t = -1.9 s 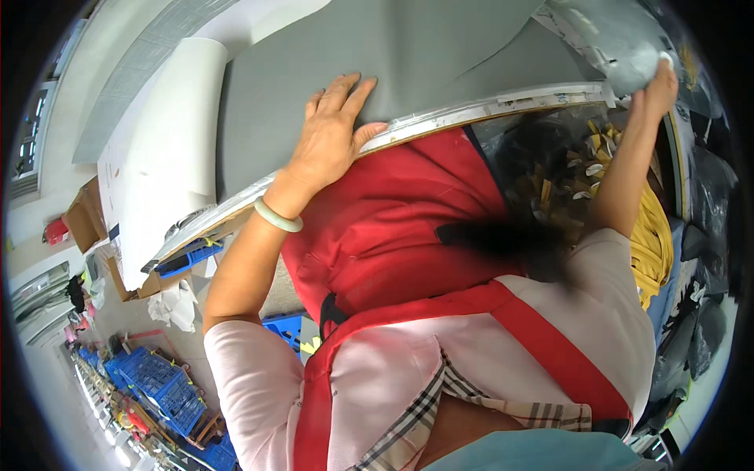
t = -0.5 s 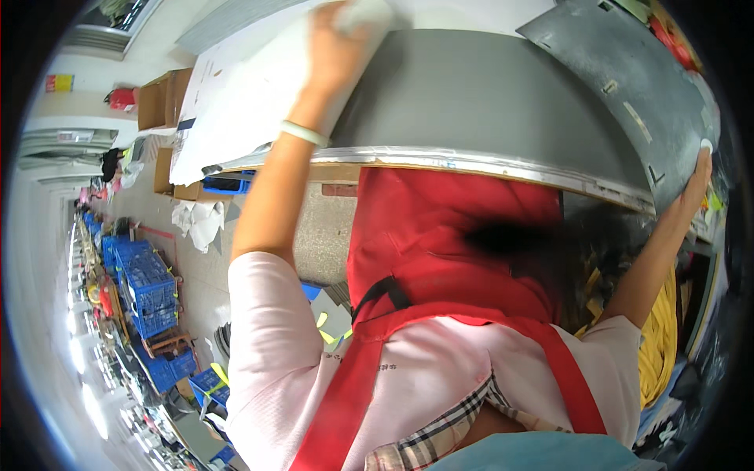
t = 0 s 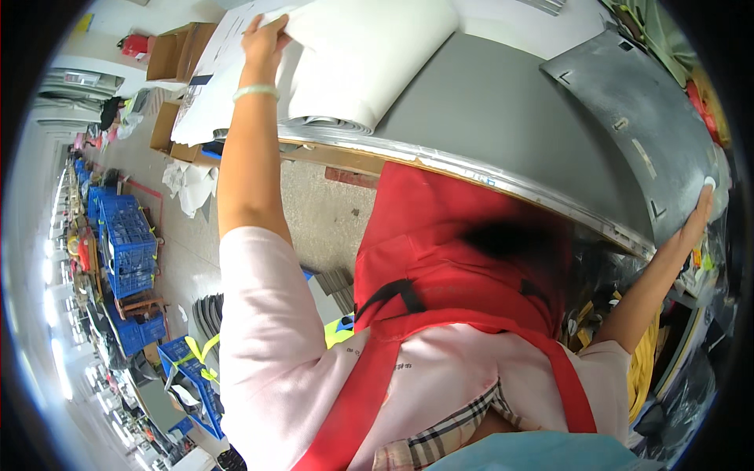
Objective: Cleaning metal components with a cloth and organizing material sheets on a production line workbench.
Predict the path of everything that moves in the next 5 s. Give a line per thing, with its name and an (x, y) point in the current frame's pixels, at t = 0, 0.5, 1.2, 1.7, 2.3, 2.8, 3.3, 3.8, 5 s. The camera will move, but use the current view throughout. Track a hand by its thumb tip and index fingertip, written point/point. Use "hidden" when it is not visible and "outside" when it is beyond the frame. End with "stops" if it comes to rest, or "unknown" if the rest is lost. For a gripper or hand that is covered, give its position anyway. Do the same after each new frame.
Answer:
gray slotted template plate: (642, 118) (633, 105) (511, 122) (498, 123) (490, 126) (490, 116) (496, 121) (504, 125) (498, 118)
small white round chalk: (709, 183) (706, 161) hidden hidden hidden hidden hidden (575, 149) (583, 137)
gray sheet with white backing: (359, 59) (307, 75) (332, 68) stops
left hand: (286, 18)/(269, 18) (243, 123)/(234, 116) (349, 123)/(351, 103) (450, 156)/(446, 136) (440, 155)/(440, 137) (437, 155)/(436, 139) (495, 133)/(496, 125) (523, 128)/(522, 120) (519, 127)/(526, 109)
right hand: (706, 183)/(703, 176) (689, 155)/(684, 141) (599, 112)/(598, 113) (585, 101)/(587, 106) (582, 102)/(582, 108) (576, 101)/(578, 108) (579, 103)/(584, 106) (582, 155)/(582, 157) (582, 141)/(582, 140)

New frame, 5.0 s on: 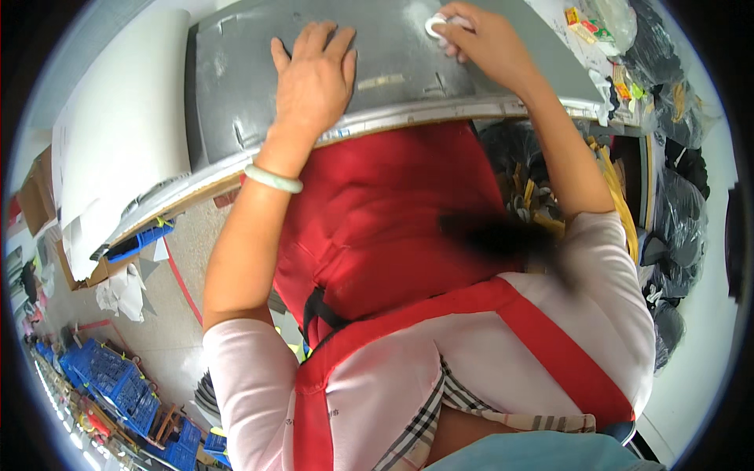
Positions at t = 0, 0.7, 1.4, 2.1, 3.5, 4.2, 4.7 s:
small white round chalk: (435, 26) outside outside hidden (250, 128) (476, 33) hidden
left hand: (351, 54)/(350, 31) (358, 58)/(352, 35) (367, 56)/(362, 32) (372, 57)/(364, 32) (376, 57)/(363, 32) (360, 61)/(349, 40) (343, 53)/(340, 31)
right hand: (435, 30)/(436, 30) outside outside (244, 3)/outside (251, 122)/(259, 103) (471, 31)/(474, 33) (429, 0)/(431, 4)

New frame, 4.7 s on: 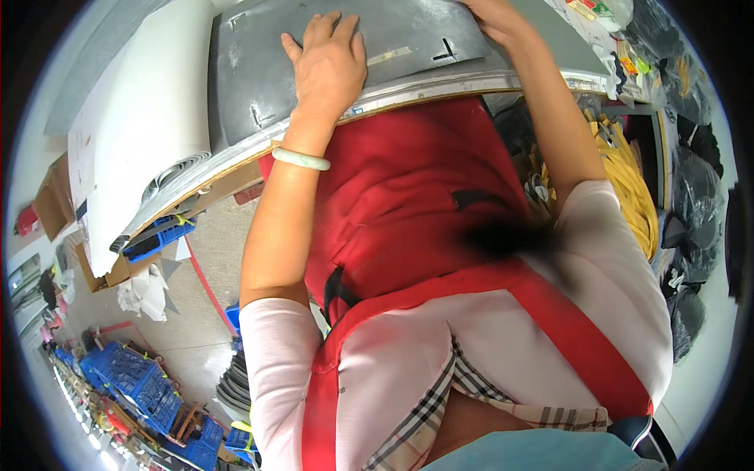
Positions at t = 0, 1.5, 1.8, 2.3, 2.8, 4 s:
gray slotted template plate: (342, 47) outside outside outside outside (356, 40)
gray sheet with white backing: (560, 35) (187, 70) (171, 91) (180, 91) (167, 120) (158, 110)
left hand: (354, 38)/(349, 18) (75, 90)/(86, 88) (91, 147)/(97, 155) (89, 159)/(100, 171) (109, 227)/(104, 227) (307, 107)/(297, 89)

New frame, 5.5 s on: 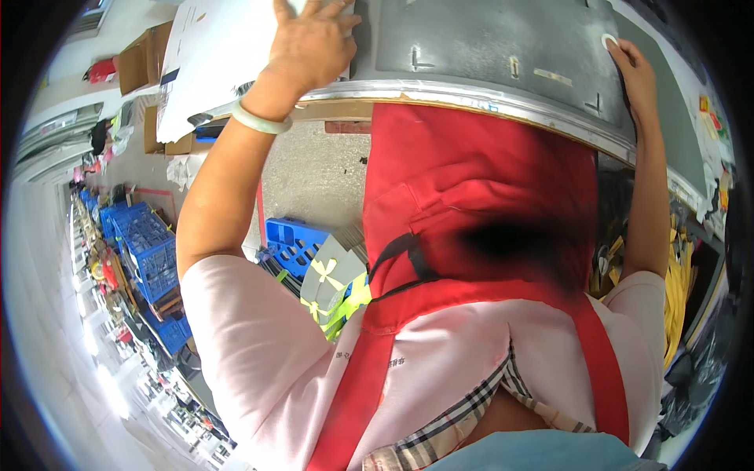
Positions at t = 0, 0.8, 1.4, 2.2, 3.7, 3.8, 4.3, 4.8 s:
gray slotted template plate: (507, 35) (495, 43) (493, 55) (487, 41) (486, 35) (485, 35) (503, 49) (490, 39)
small white round chalk: (609, 41) hidden hidden hidden hidden hidden hidden (584, 102)
gray sheet with white backing: (253, 41) (281, 22) stops
left hand: (364, 37)/(370, 12) (425, 71)/(422, 53) (420, 79)/(414, 65) (413, 79)/(408, 69) (416, 79)/(407, 65) (418, 77)/(405, 63) (523, 44)/(517, 37) (521, 37)/(524, 22)
right hand: (608, 42)/(606, 40) (598, 32)/(600, 41) (599, 39)/(601, 49) (591, 33)/(594, 40) (585, 35)/(591, 37) (588, 35)/(592, 39) (596, 39)/(601, 46) (589, 105)/(589, 104)

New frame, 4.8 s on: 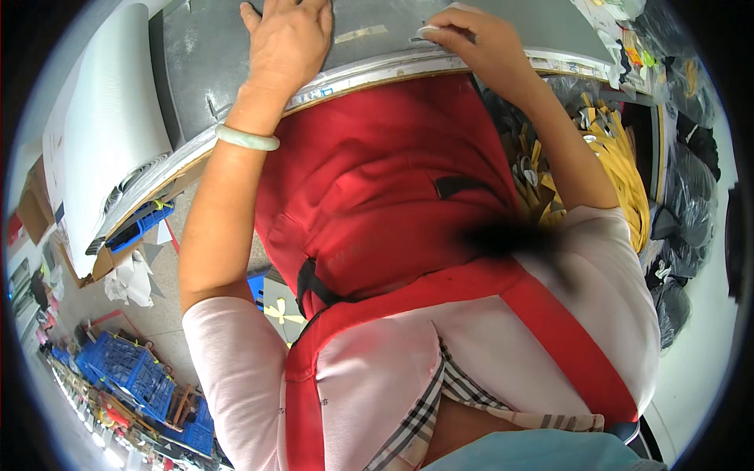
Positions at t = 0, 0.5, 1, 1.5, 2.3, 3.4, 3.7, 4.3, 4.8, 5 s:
small white round chalk: (426, 32) (435, 22) outside outside outside (218, 10) (222, 91) (210, 108) outside outside
left hand: (326, 3)/outside (326, 2)/outside (333, 13)/outside (334, 13)/outside (341, 10)/outside (351, 10)/outside (349, 4)/outside (352, 10)/outside outside (340, 1)/outside
right hand: (432, 31)/(435, 30) (434, 25)/(441, 17) outside outside outside (215, 7)/(222, 7) (218, 90)/(232, 83) (211, 97)/(214, 79) outside outside

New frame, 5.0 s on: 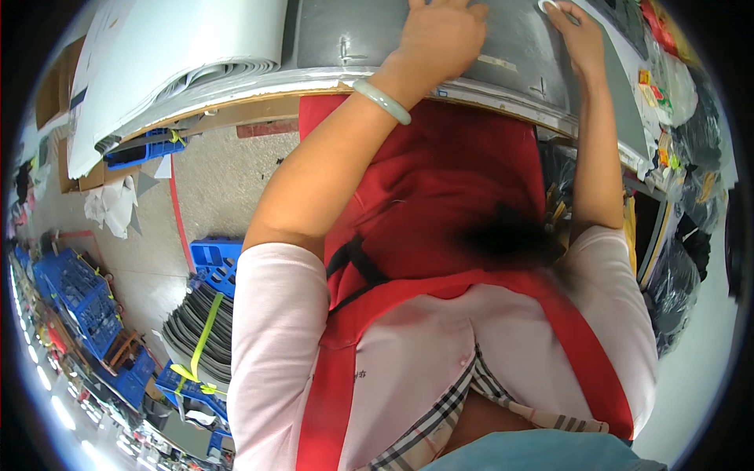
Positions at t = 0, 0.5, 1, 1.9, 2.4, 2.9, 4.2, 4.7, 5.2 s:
gray slotted template plate: (430, 26) (437, 26) (419, 20) (515, 3) outside (433, 11) (435, 34) (436, 33) (440, 30)
small white round chalk: (545, 5) hidden hidden (647, 38) (628, 22) outside hidden hidden hidden
gray sheet with white backing: (619, 100) (619, 100) (619, 100) (354, 36) (90, 65) (159, 45) outside stops
left hand: (481, 25)/(475, 11) (475, 20)/(471, 3) (471, 100)/(462, 78) outside (78, 77)/(81, 81) (112, 102)/(96, 116) (359, 68)/(360, 53) stops
right hand: (545, 7)/(547, 8) (555, 2)/(552, 5) (634, 5)/outside (645, 42)/(638, 29) (649, 44)/(638, 32) (573, 13)/(566, 7) (542, 7)/(543, 15) stops

